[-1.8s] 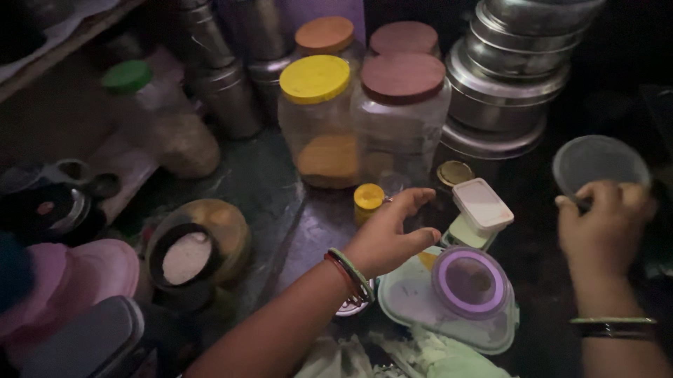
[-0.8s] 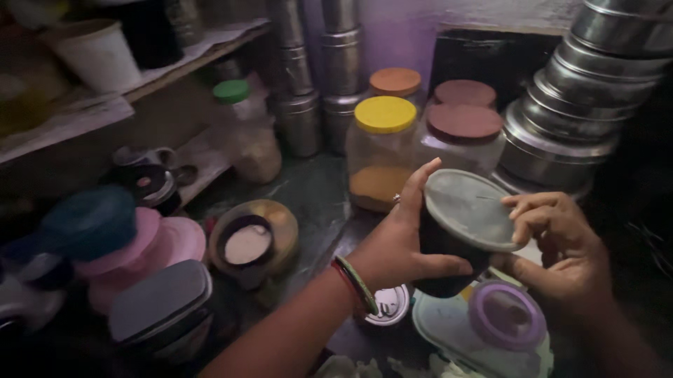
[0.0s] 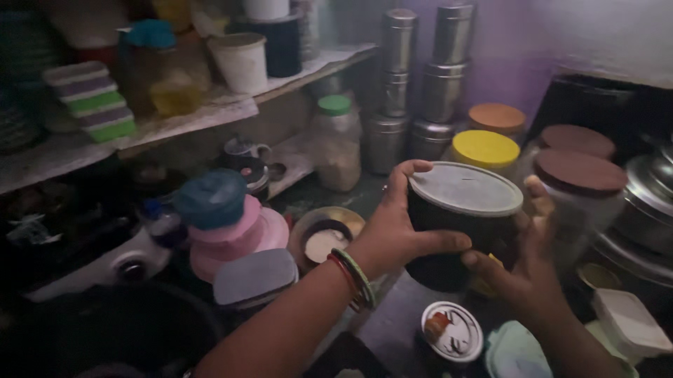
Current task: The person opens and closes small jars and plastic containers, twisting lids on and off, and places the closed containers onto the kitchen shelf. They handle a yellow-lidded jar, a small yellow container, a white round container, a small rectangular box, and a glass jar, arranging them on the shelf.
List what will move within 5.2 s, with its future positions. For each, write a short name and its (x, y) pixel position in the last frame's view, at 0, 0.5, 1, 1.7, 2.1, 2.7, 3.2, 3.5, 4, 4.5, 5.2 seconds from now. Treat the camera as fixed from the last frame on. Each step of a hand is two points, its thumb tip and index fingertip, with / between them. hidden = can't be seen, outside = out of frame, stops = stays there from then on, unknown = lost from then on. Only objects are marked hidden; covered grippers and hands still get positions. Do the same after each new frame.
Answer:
black round plastic container: (456, 231) (382, 205) (311, 193) (294, 192) (289, 198) (278, 161) (290, 104) (259, 31) (232, 10) (227, 6) (229, 16)
grey translucent round lid: (465, 189) (374, 164) (293, 156) (288, 144) (259, 158) (248, 110) (273, 56) outside outside outside outside
left hand: (467, 244)/(429, 163) (386, 218)/(359, 143) (317, 213)/(274, 132) (295, 211)/(255, 142) (294, 205)/(264, 148) (272, 154)/(243, 126) (265, 122)/(231, 88) (257, 79)/(224, 41) (238, 53)/(199, 7) (253, 74)/(220, 31) (255, 83)/(228, 39)
right hand: (470, 260)/(526, 186) (382, 236)/(436, 155) (349, 189)/(345, 171) (340, 157)/(335, 157) (311, 188)/(303, 179) (280, 178)/(304, 104) (282, 121)/(320, 51) (247, 48)/outside (220, 25)/outside (246, 45)/(252, 19) (239, 65)/(240, 34)

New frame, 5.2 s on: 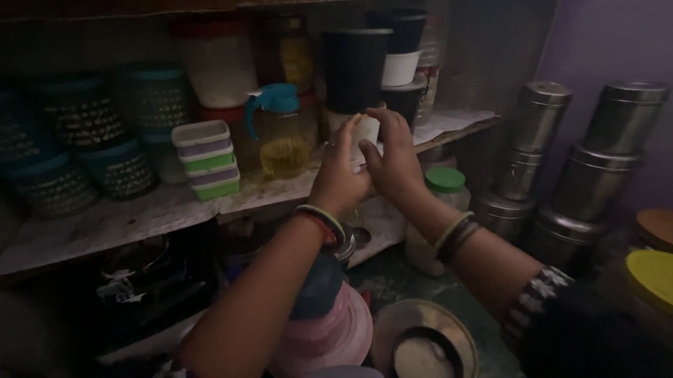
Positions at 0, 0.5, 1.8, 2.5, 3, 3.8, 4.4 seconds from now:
left hand: (377, 166)/(356, 115) (405, 221)/(391, 141) outside outside outside outside outside
right hand: (363, 145)/(372, 111) (393, 193)/(403, 146) outside outside outside outside outside

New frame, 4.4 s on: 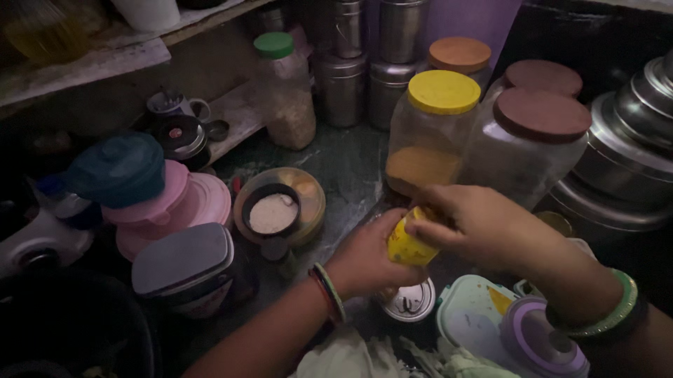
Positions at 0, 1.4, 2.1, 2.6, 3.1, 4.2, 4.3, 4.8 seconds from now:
small yellow jar: (413, 242) (402, 238) (414, 247) (410, 256) (427, 245) (520, 246) (534, 264) (558, 284)
small yellow jar lid: (423, 220) (444, 202) (419, 229) (426, 220) (435, 221) (539, 227) (559, 233) (585, 253)
left hand: (422, 278)/(416, 229) (417, 269)/(410, 218) (424, 281)/(412, 223) (416, 264)/(434, 243) (446, 279)/(430, 227) (533, 289)/(530, 233) (557, 296)/(557, 246) (587, 320)/(586, 268)
right hand: (415, 230)/(423, 210) (455, 220)/(438, 179) (406, 242)/(416, 213) (450, 233)/(413, 196) (433, 228)/(445, 198) (558, 247)/(537, 174) (600, 262)/(555, 198) (579, 261)/(547, 230)

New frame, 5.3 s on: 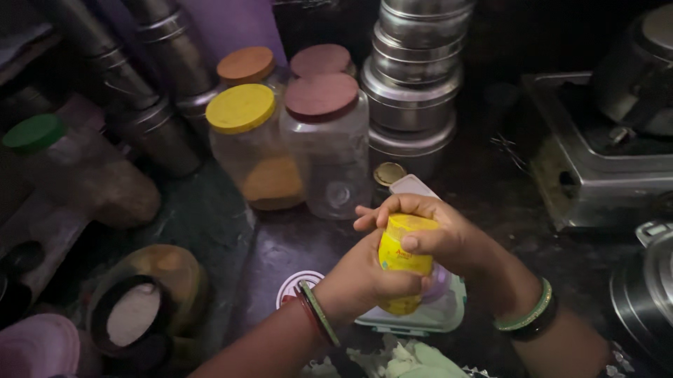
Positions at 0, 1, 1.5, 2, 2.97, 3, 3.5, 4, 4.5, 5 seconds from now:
small yellow jar: (406, 261) (440, 219) (469, 218) (451, 223) (463, 216) stops
small yellow jar lid: (412, 224) (449, 203) (478, 202) (456, 214) (466, 210) stops
small pale pink rectangular box: (413, 188) (413, 188) (413, 188) (413, 188) (413, 188) (413, 188) (406, 195) (412, 203) (407, 203) (411, 195)
round container with purple lid: (434, 280) (434, 280) (404, 265) (400, 270) (382, 272) (383, 272) (393, 274) stops
left hand: (427, 282)/(431, 247) (451, 253)/(428, 192) (420, 299)/(392, 220) (401, 279)/(386, 232) (363, 251)/(363, 231) (363, 249)/(363, 231) (394, 199)/(391, 193) (401, 207)/(410, 201) (398, 201)/(410, 213) (400, 200)/(406, 205)
right hand: (406, 243)/(382, 229) (439, 230)/(444, 185) (464, 222)/(478, 184) (448, 231)/(460, 197) (418, 260)/(418, 240) (422, 257)/(422, 235) (417, 227)/(421, 198) (422, 234)/(431, 205) (428, 219)/(418, 220) (437, 210)/(427, 205)

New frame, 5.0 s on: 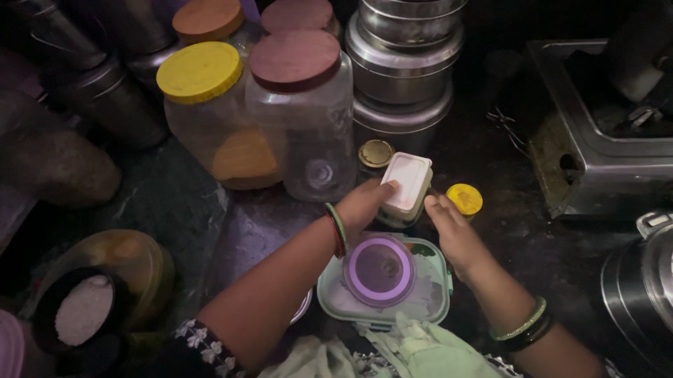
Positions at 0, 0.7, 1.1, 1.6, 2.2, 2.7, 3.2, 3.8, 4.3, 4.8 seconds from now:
small pale pink rectangular box: (405, 183) (400, 168) (378, 194) (378, 202) (381, 208) (376, 210) (373, 211) (323, 234) (258, 231) (203, 224)
stack of small green boxes: (404, 208) (405, 198) (411, 177) (389, 209) (388, 207) (386, 225) (383, 245) (342, 262) (292, 256) (247, 250)
left hand: (392, 185)/(399, 189) (381, 152)/(403, 151) (368, 160)/(364, 140) (360, 176)/(341, 161) (360, 179)/(350, 155) (352, 183)/(350, 164) (337, 179)/(347, 167) (287, 195)/(308, 177) (226, 191)/(260, 179) (172, 184)/(216, 176)
right hand: (433, 198)/(421, 189) (439, 184)/(422, 158) (445, 187)/(410, 162) (433, 214)/(399, 179) (434, 207)/(406, 180) (423, 208)/(402, 182) (424, 209)/(390, 190) (359, 303)/(367, 200) (306, 288)/(309, 201) (265, 272)/(259, 197)

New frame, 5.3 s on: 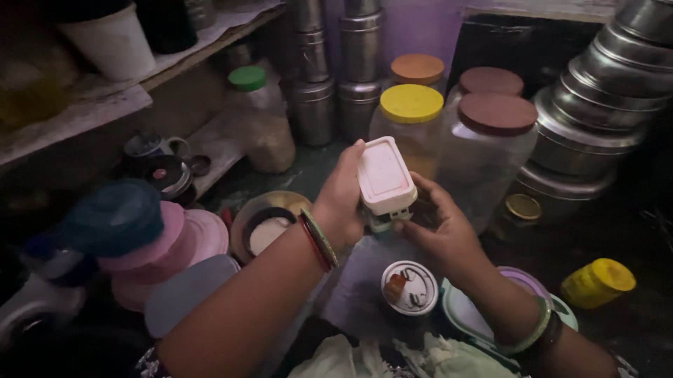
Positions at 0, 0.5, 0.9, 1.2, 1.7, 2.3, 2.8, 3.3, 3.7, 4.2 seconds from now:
small pale pink rectangular box: (385, 175) (328, 171) (282, 163) (262, 159) (246, 149) (249, 113) (240, 74) (221, 61) (192, 42) (198, 32)
stack of small green boxes: (387, 213) (338, 209) (301, 197) (283, 194) (265, 182) (261, 146) (254, 108) (247, 71) (243, 34) outside
left hand: (358, 144)/(387, 151) (306, 146)/(336, 148) (267, 134)/(304, 138) (249, 130)/(287, 129) (237, 123)/(273, 130) (244, 91)/(272, 101) (228, 56)/(256, 66) (203, 44)/(233, 44) (169, 31)/(193, 35) (180, 14)/(179, 20)
right hand: (397, 228)/(407, 176) (353, 226)/(357, 173) (310, 224)/(324, 159) (290, 225)/(316, 137) (267, 213)/(281, 120) (251, 173)/(273, 92) (240, 124)/(264, 59) (233, 100)/(261, 41) (231, 59)/(260, 3) (223, 17)/outside

